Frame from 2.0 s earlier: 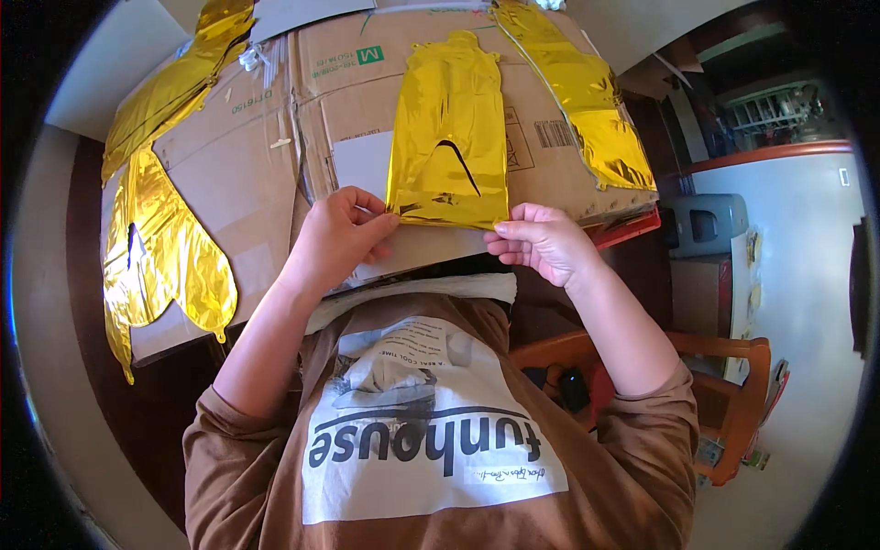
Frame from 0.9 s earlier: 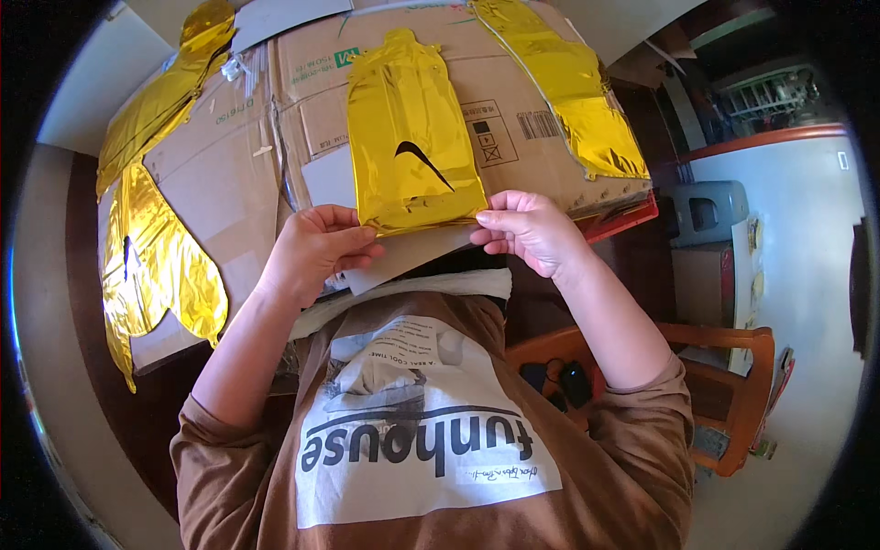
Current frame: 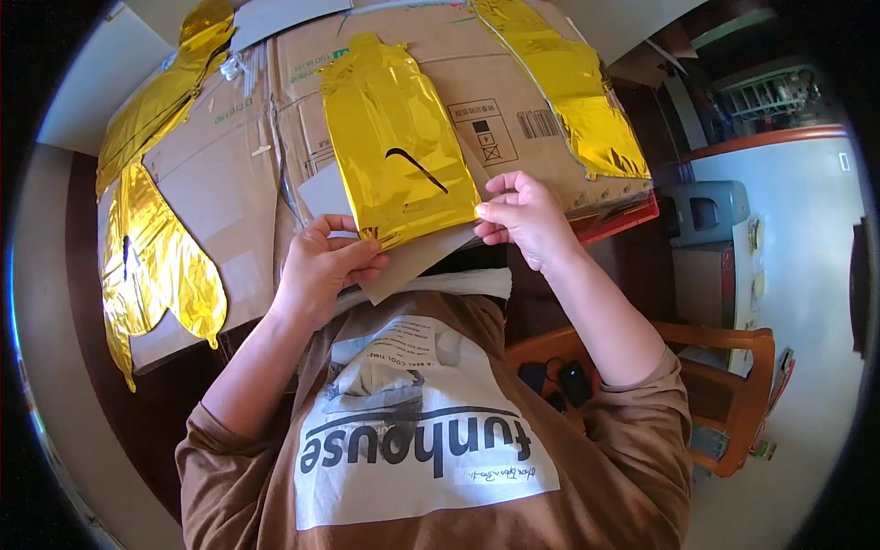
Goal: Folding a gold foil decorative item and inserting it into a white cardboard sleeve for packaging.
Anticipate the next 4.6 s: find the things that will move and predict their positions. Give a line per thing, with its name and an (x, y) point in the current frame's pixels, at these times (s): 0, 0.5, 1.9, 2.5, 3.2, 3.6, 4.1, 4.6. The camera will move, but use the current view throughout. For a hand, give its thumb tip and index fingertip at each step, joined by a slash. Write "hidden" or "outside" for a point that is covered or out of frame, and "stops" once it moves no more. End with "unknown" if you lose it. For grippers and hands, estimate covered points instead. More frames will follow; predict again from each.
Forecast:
gold foil letter balloon: (395, 143) (374, 140) (385, 158) (384, 161) (383, 160) (380, 163) (375, 159) (367, 161)
left hand: (372, 236)/(364, 231) (444, 223)/(459, 205) (448, 180)/(460, 155) (389, 239)/(390, 207) (436, 174)/(449, 150) (426, 167)/(441, 137) (399, 237)/(407, 195) (422, 275)/(452, 233)
right hand: (478, 205)/(486, 190) (476, 196)/(484, 176) (485, 203)/(489, 188) (471, 232)/(468, 207) (461, 248)/(457, 207) (455, 248)/(461, 215) (434, 247)/(453, 217) (461, 255)/(471, 202)

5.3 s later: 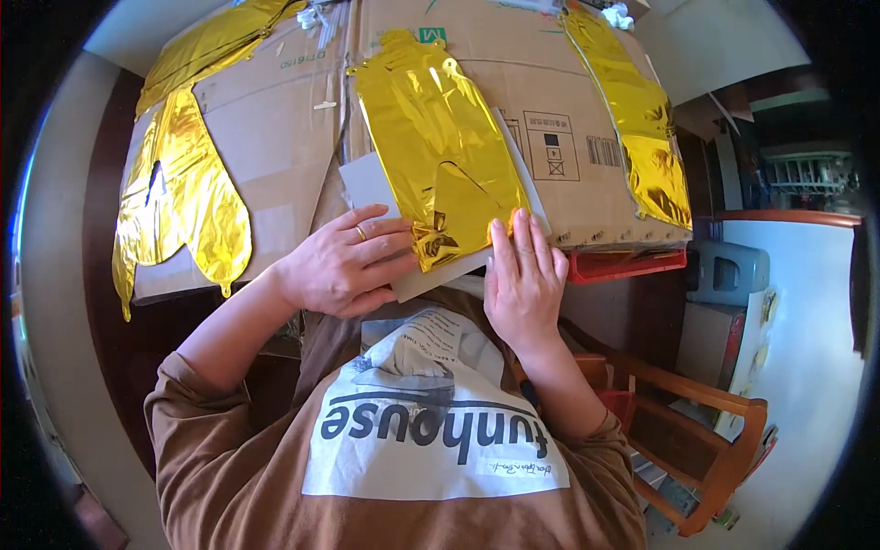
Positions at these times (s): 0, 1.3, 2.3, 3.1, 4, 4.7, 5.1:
gold foil letter balloon: (439, 151) (437, 145) (449, 150) (441, 217) (434, 304) (416, 341) (407, 379)
white and grey cardboard backing card: (443, 203) (443, 203) (451, 198) (433, 265) (421, 351) (405, 379) (397, 385)
left hand: (390, 293)/(417, 260) (408, 204)/(402, 115) (424, 84)/(435, 53) (396, 309)/(409, 298) (380, 310)/(378, 250) (355, 343)/(359, 300) (342, 360)/(334, 336)
right hand: (491, 260)/(500, 220) (452, 249)/(505, 210) (454, 249)/(500, 209) (511, 265)/(539, 244) (497, 319)/(522, 253) (483, 351)/(486, 312) (487, 350)/(479, 336)

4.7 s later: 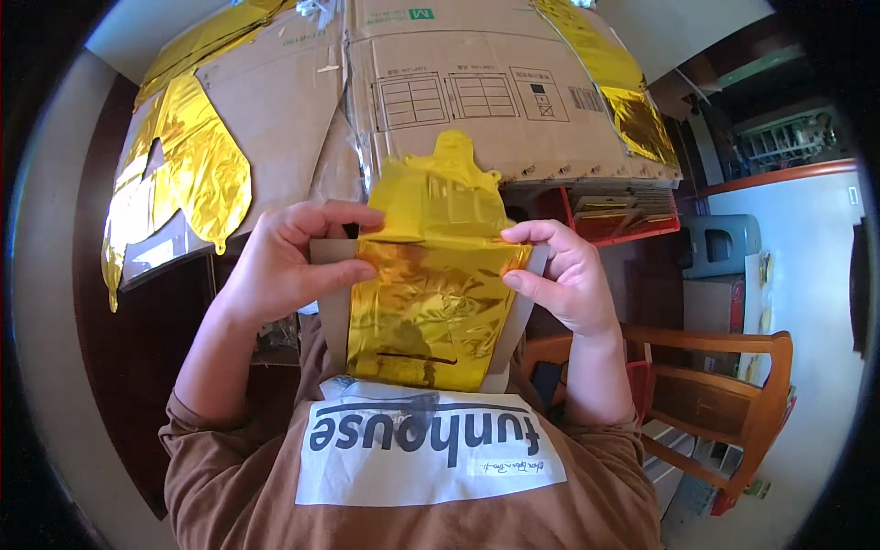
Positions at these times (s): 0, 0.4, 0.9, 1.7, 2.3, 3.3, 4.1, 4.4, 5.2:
gold foil letter balloon: (435, 268) (429, 310) (419, 288) (427, 266) (441, 162) (452, 149) (457, 155) (459, 170) (444, 188)
white and grey cardboard backing card: (426, 311) (419, 313) (412, 292) (417, 271) (434, 180) (450, 162) (450, 169) (454, 184) (436, 198)
left hand: (366, 276)/(369, 227) (352, 295)/(342, 269) (351, 255)/(352, 240) (364, 232)/(360, 220) (376, 119)/(368, 110) (482, 140)/(500, 98) (486, 113)/(476, 93) (484, 122)/(469, 109) (489, 112)/(473, 125)
right hand: (508, 276)/(505, 233) (514, 265)/(502, 254) (500, 234)/(489, 223) (495, 216)/(485, 207) (492, 107)/(488, 109) (516, 197)/(514, 166) (475, 257)/(496, 189) (532, 206)/(543, 209) (519, 216)/(509, 216)

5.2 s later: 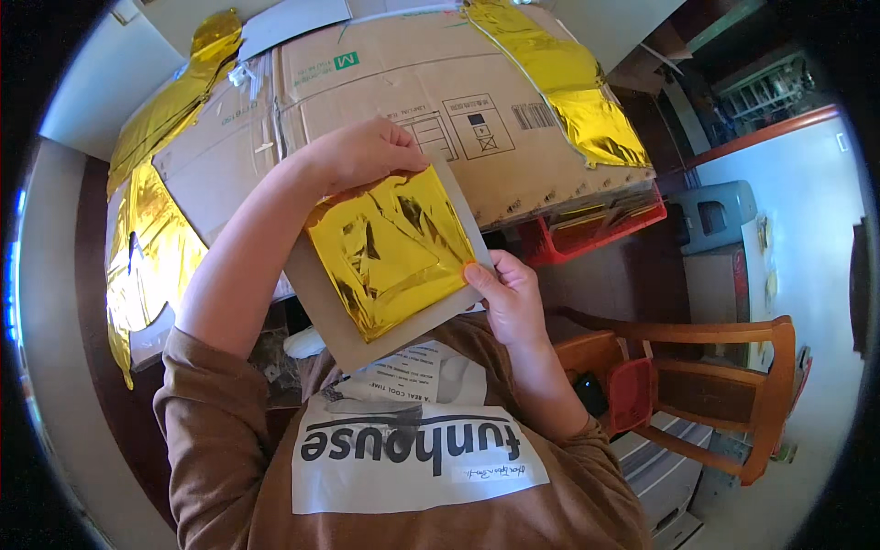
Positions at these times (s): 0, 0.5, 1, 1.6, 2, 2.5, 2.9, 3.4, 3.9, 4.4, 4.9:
gold foil letter balloon: (392, 250) (398, 236) (391, 229) (387, 218) (391, 220) (397, 218) (394, 212) (395, 210) (396, 209) (393, 210) (386, 211)
white and grey cardboard backing card: (386, 261) (387, 251) (384, 243) (377, 231) (382, 235) (389, 232) (386, 224) (386, 222) (388, 221) (376, 221) (376, 221)
left hand: (425, 161)/(411, 178) (414, 161)/(406, 171) (392, 165)/(374, 169) (365, 151)/(350, 138) (405, 154)/(392, 152) (406, 147)/(394, 144) (396, 147)/(383, 138) (406, 194)/(411, 159) (414, 227)/(410, 156) (408, 236)/(402, 158) (403, 236)/(389, 151)
right hand: (470, 265)/(463, 262) (474, 260)/(470, 259) (460, 247)/(457, 251) (453, 240)/(452, 245) (459, 244)/(458, 249) (460, 240)/(459, 247) (459, 233)/(459, 238) (461, 232)/(460, 240) (461, 229)/(461, 239) (477, 217)/(496, 218) (404, 201)/(423, 138)

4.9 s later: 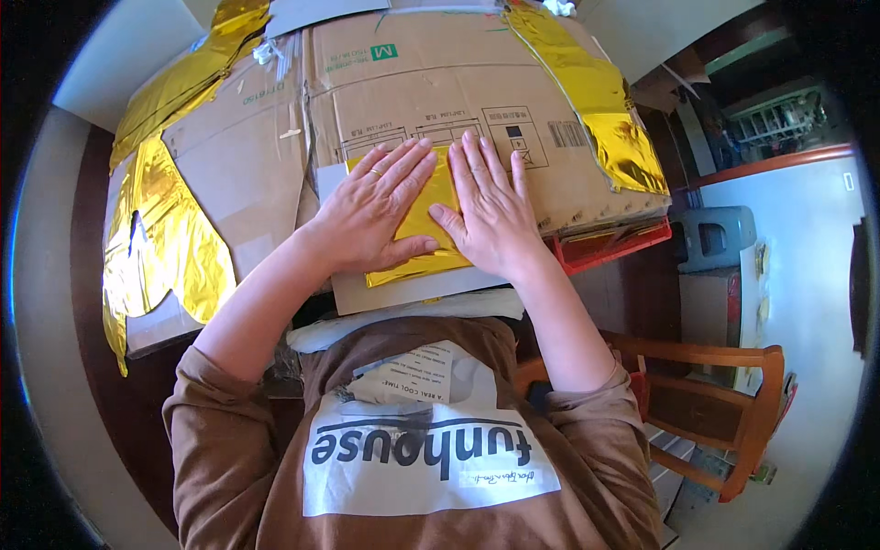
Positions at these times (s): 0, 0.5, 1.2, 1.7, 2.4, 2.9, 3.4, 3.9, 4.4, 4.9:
gold foil letter balloon: (417, 214) (408, 209) (412, 212) (415, 211) (417, 208) (410, 199) (421, 198) (417, 196) (414, 197) (422, 195)
white and grey cardboard backing card: (413, 227) (413, 227) (413, 227) (413, 227) (413, 227) (413, 227) (411, 214) (507, 210) (490, 73) (437, 168)
left hand: (432, 242)/(427, 154) (498, 252)/(444, 161) (399, 271)/(364, 170) (373, 262)/(361, 165) (370, 271)/(358, 164) (366, 262)/(355, 160) (446, 221)/(411, 135) (438, 220)/(415, 137) (437, 219)/(415, 134) (443, 209)/(413, 128)

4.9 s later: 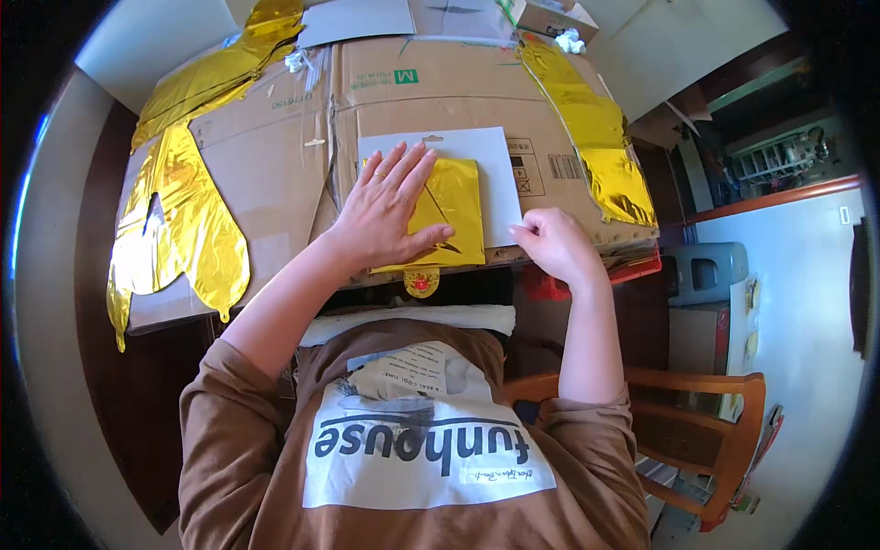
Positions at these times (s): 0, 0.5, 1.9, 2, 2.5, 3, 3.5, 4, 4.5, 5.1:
gold foil letter balloon: (428, 213) (443, 226) (440, 221) (440, 221) (445, 220) (448, 217) (445, 221) (449, 219) (442, 215) (440, 216)
white and grey cardboard backing card: (443, 190) (441, 214) stops
left hand: (445, 227)/(424, 151) (440, 232)/(427, 161) (397, 175)/(391, 152) (399, 175)/(393, 152) (397, 168)/(409, 144) (398, 166)/(406, 143) (397, 168)/(408, 147) (393, 169)/(403, 150) (412, 193)/(418, 168) (408, 218)/(418, 180)
right hand: (510, 231)/(528, 242) (498, 276)/(513, 287) (450, 211)/(470, 161) (450, 211)/(470, 161) (482, 163)/(477, 147) (476, 168)/(481, 171) (473, 171)/(479, 171) (482, 163)/(486, 161) (482, 165)/(484, 162) (481, 164)/(485, 154)

